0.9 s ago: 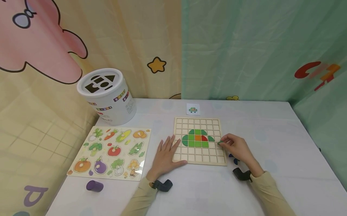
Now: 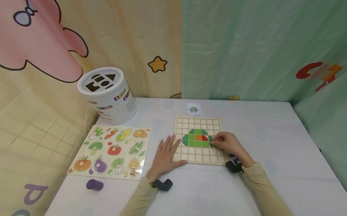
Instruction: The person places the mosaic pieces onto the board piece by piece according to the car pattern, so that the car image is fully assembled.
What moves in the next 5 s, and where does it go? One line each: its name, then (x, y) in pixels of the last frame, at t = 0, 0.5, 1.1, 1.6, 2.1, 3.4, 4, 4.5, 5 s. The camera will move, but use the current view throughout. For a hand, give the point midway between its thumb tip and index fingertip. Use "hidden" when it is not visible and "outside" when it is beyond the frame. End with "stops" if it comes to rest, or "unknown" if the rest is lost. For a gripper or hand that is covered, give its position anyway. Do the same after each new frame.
blue semicircle mosaic piece: (232, 155) (232, 155) (232, 155) (232, 155) (232, 155) (232, 153) (222, 147) (198, 148) (191, 148)
right hand: (212, 143) (212, 144) (212, 145) (220, 143) (236, 148) (232, 155) (222, 150) (197, 150) (190, 151)

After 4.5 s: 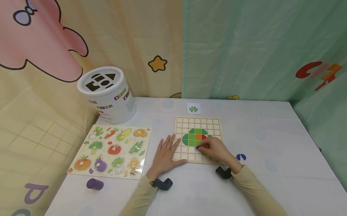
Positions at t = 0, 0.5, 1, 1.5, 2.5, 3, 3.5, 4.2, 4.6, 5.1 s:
blue semicircle mosaic piece: (198, 148) (191, 148) stops
right hand: (197, 149) (190, 150) (190, 150) (190, 150) (234, 160) (241, 163) (235, 162) (235, 160) (234, 160) (237, 163)

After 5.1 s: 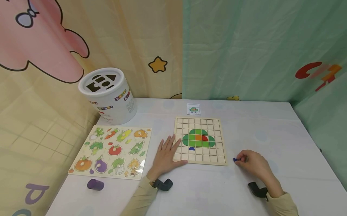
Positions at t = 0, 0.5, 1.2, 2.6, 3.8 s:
blue semicircle mosaic piece: (236, 160) (235, 159) (207, 154) (191, 151) (191, 151)
right hand: (237, 163) (236, 162) (205, 157) (190, 153) (192, 153)

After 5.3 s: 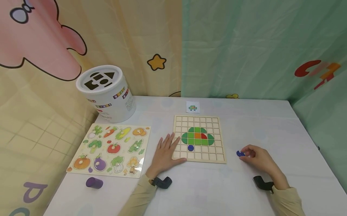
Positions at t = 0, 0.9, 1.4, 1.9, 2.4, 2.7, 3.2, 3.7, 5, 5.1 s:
blue semicircle mosaic piece: (242, 154) (244, 156) (244, 158) (226, 153) (205, 148) stops
right hand: (241, 156) (245, 159) (245, 161) (226, 155) (205, 150) (205, 149) (205, 148) (230, 146) (236, 155) (236, 155)

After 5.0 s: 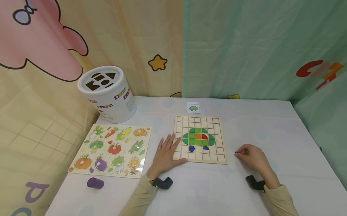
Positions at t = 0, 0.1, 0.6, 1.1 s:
blue semicircle mosaic piece: (237, 152) (237, 153) (231, 152) (210, 151)
right hand: (237, 155) (237, 156) (230, 155) (211, 153)

